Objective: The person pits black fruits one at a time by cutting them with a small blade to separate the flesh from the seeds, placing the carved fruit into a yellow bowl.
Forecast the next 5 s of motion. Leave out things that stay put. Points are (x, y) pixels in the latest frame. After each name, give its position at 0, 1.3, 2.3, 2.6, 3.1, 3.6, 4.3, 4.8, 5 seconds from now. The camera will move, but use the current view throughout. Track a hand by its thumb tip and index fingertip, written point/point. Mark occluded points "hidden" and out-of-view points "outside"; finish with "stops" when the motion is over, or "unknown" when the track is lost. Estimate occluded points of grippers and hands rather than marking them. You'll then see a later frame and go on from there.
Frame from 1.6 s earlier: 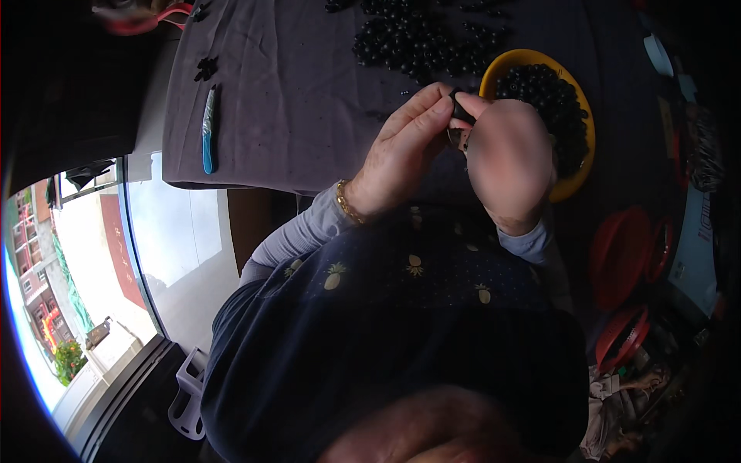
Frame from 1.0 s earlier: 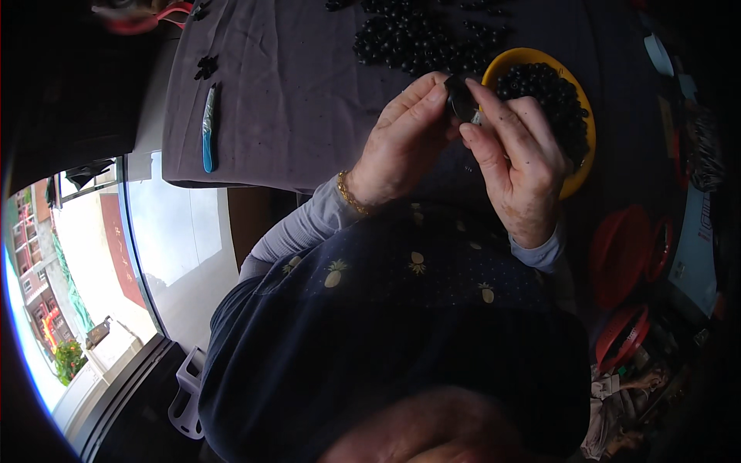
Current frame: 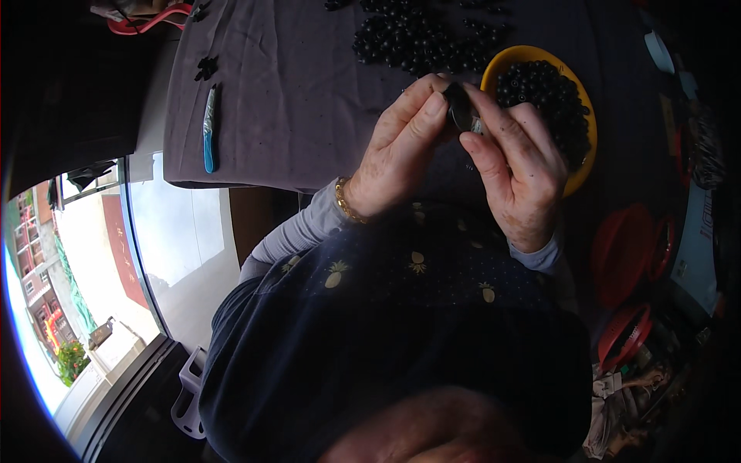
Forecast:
small knife with taped blade and green handle: (477, 125) (477, 132) (478, 132) (478, 134) (508, 126) (477, 159) (481, 192) (493, 144) (492, 145)
black oval fruit: (455, 101) (452, 116) (454, 121) (454, 123) (451, 121) (449, 117) (471, 119) (469, 111) (467, 110)
left hand: (432, 95)/(470, 95) (425, 97)/(467, 90) (428, 94)/(474, 106) (428, 95)/(473, 105) (426, 98)/(469, 117) (421, 104)/(463, 100) (447, 114)/(481, 117) (457, 122)/(480, 111) (456, 122)/(476, 119)
right hand: (456, 134)/(470, 90) (471, 136)/(472, 97) (474, 142)/(471, 101) (474, 141)/(468, 101) (480, 143)/(492, 87) (461, 155)/(463, 109) (463, 177)/(464, 142) (481, 146)/(494, 103) (477, 147)/(490, 104)

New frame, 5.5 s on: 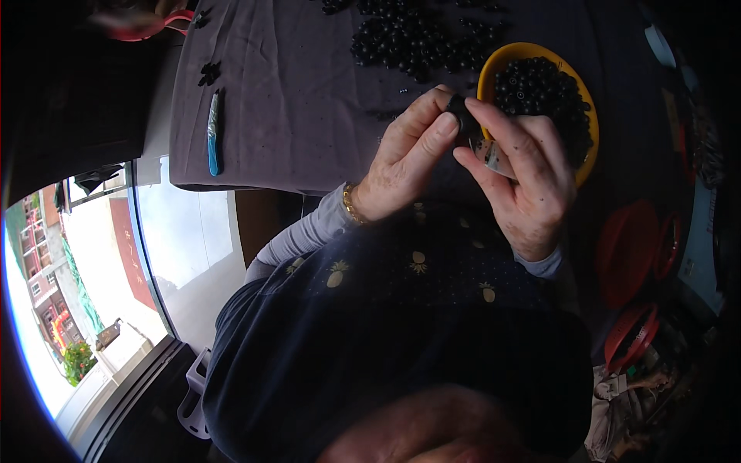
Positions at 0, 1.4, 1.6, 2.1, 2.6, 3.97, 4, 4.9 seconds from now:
small knife with taped blade and green handle: (493, 157) (458, 119) (460, 122) (461, 124) (469, 134) (495, 114) (495, 114) (468, 108)
black oval fruit: hidden hidden hidden hidden hidden (460, 97) (460, 97) (442, 76)
left hand: (447, 117)/(469, 117) (401, 90)/(447, 98) (387, 98)/(431, 103) (385, 123)/(384, 114) (352, 69)/(352, 56) (434, 84)/(469, 93) (437, 83)/(472, 92) (416, 68)/(448, 77)
right hand: (470, 145)/(476, 101) (455, 113)/(439, 146) (459, 117)/(445, 150) (458, 127)/(443, 136) (460, 138)/(450, 145) (455, 114)/(452, 82) (456, 112)/(455, 80) (450, 124)/(462, 73)

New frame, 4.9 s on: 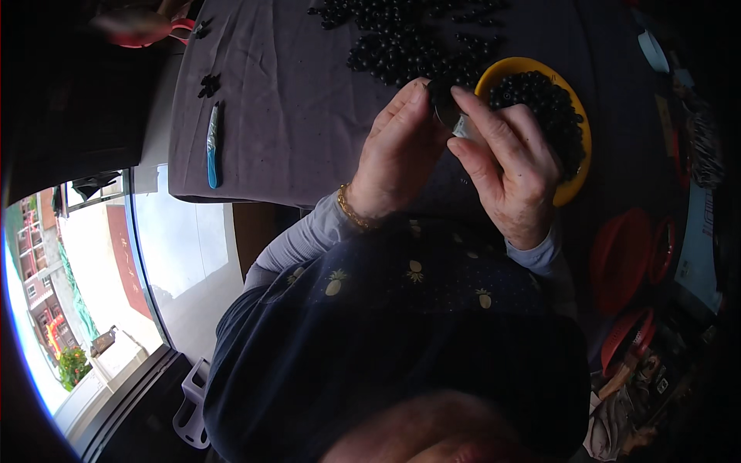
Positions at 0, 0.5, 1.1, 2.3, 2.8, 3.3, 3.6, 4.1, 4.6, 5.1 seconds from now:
small knife with taped blade and green handle: (463, 127) (463, 125) (462, 140) (457, 142) (458, 144) (454, 142) (452, 143) (452, 146) (448, 144) (441, 160)
black oval fruit: (439, 96) (442, 102) (442, 113) (430, 118) (433, 120) (429, 120) (427, 122) (428, 127) (426, 133) (427, 116)
left hand: (414, 88)/(445, 96) (421, 93)/(448, 97) (416, 101)/(450, 109) (404, 106)/(440, 108) (410, 109)/(448, 109) (404, 103)/(441, 106) (402, 108)/(439, 110) (404, 109)/(439, 111) (410, 111)/(444, 116) (394, 105)/(442, 106)
right hand: (446, 143)/(458, 93) (450, 139)/(459, 93) (459, 150)/(463, 106) (454, 153)/(456, 110) (454, 155)/(459, 115) (452, 152)/(454, 113) (452, 151)/(452, 115) (452, 157)/(450, 116) (449, 154)/(446, 116) (433, 175)/(433, 125)

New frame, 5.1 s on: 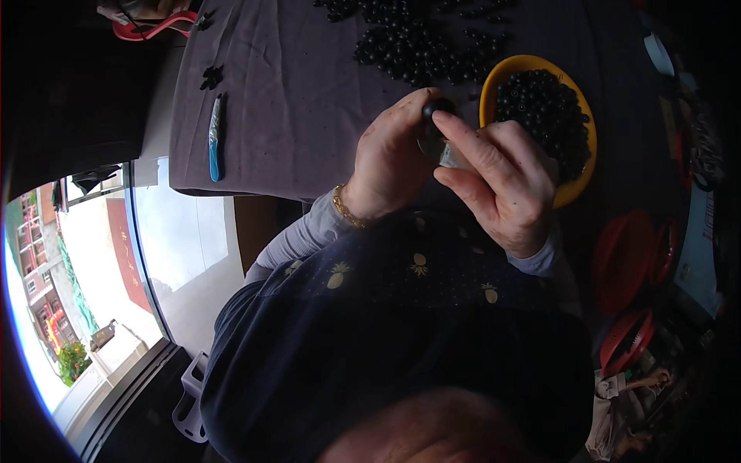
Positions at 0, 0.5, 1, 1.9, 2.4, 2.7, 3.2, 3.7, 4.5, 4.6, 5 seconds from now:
small knife with taped blade and green handle: (452, 156) (477, 162) (561, 147) (510, 128) (465, 126) (469, 122) (477, 104) (473, 125) (469, 136) stops
black oval fruit: (438, 111) (468, 138) hidden hidden hidden hidden hidden hidden hidden hidden hidden
black oval fruit: hidden hidden hidden (426, 77) (462, 103) (461, 98) (456, 96) (453, 101) (442, 109) (442, 110) (444, 120)
left hand: (404, 99)/(453, 102) (448, 124)/(461, 144) (430, 86)/(421, 82) (414, 82)/(434, 79) (440, 111)/(464, 108) (441, 98)/(466, 102) (435, 92)/(469, 104) (428, 92)/(462, 96) (413, 97)/(457, 107) (415, 97)/(457, 107) (415, 105)/(458, 110)
right hand: (443, 171)/(445, 120) (464, 145)/(473, 119) (551, 138)/(559, 131) (485, 117)/(489, 86) (464, 124)/(466, 94) (466, 112)/(473, 91) (480, 127)/(496, 84) (455, 138)/(471, 98) (468, 144)/(470, 102) (470, 145)/(469, 103) (455, 152)/(467, 110)

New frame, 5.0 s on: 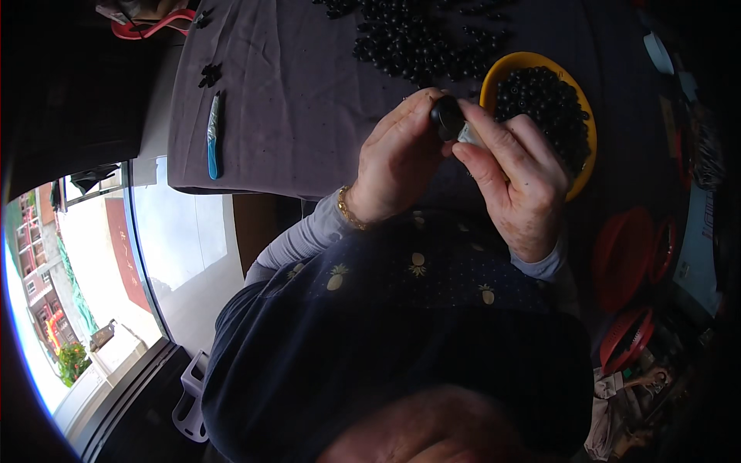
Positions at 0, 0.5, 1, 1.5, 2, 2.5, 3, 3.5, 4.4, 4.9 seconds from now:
small knife with taped blade and green handle: (468, 134) (468, 138) (470, 139) (472, 146) (466, 141) (465, 142) (465, 143) (464, 147) (478, 166) (477, 159)
black oval fruit: (445, 116) (443, 118) (444, 124) (448, 132) (445, 128) (437, 130) (435, 136) (438, 140) (456, 123) (465, 117)
left hand: (415, 101)/(458, 106) (414, 102)/(455, 107) (416, 100)/(457, 105) (422, 100)/(470, 115) (417, 94)/(464, 118) (415, 92)/(456, 117) (420, 91)/(460, 131) (429, 95)/(465, 142) (428, 97)/(467, 110) (447, 110)/(468, 121)
right hand: (455, 148)/(467, 105) (464, 150)/(468, 107) (466, 148)/(469, 106) (456, 162)/(469, 119) (452, 156)/(461, 114) (463, 153)/(458, 113) (451, 159)/(460, 118) (448, 167)/(457, 120) (465, 142)/(470, 112) (467, 135)/(468, 115)

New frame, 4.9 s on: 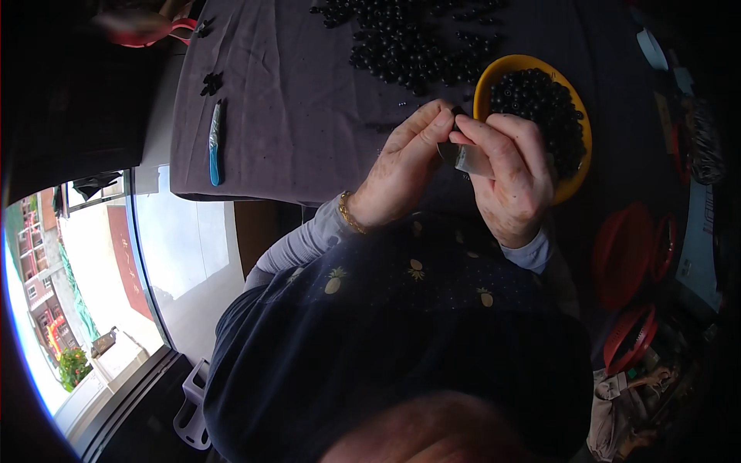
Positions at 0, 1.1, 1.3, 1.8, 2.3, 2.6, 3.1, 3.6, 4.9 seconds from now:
small knife with taped blade and green handle: (470, 160) (530, 135) (531, 132) (510, 130) (480, 128) (482, 127) (489, 105) (467, 117) (486, 116)
black oval fruit: hidden hidden hidden hidden (461, 95) (465, 91) (434, 81) (447, 90) (447, 99)
left hand: (440, 113)/(460, 123) (397, 55)/(380, 45) (408, 57)/(396, 43) (434, 109)/(445, 84) (436, 95)/(455, 98) (445, 98)/(464, 93) (414, 75)/(441, 78) (425, 79)/(454, 85) (420, 88)/(455, 97)
right hand: (460, 137)/(459, 116) (515, 128)/(522, 119) (513, 123)/(514, 111) (442, 125)/(447, 90) (451, 102)/(473, 85) (452, 105)/(478, 89) (462, 116)/(480, 72) (451, 132)/(463, 87) (479, 127)/(483, 86)

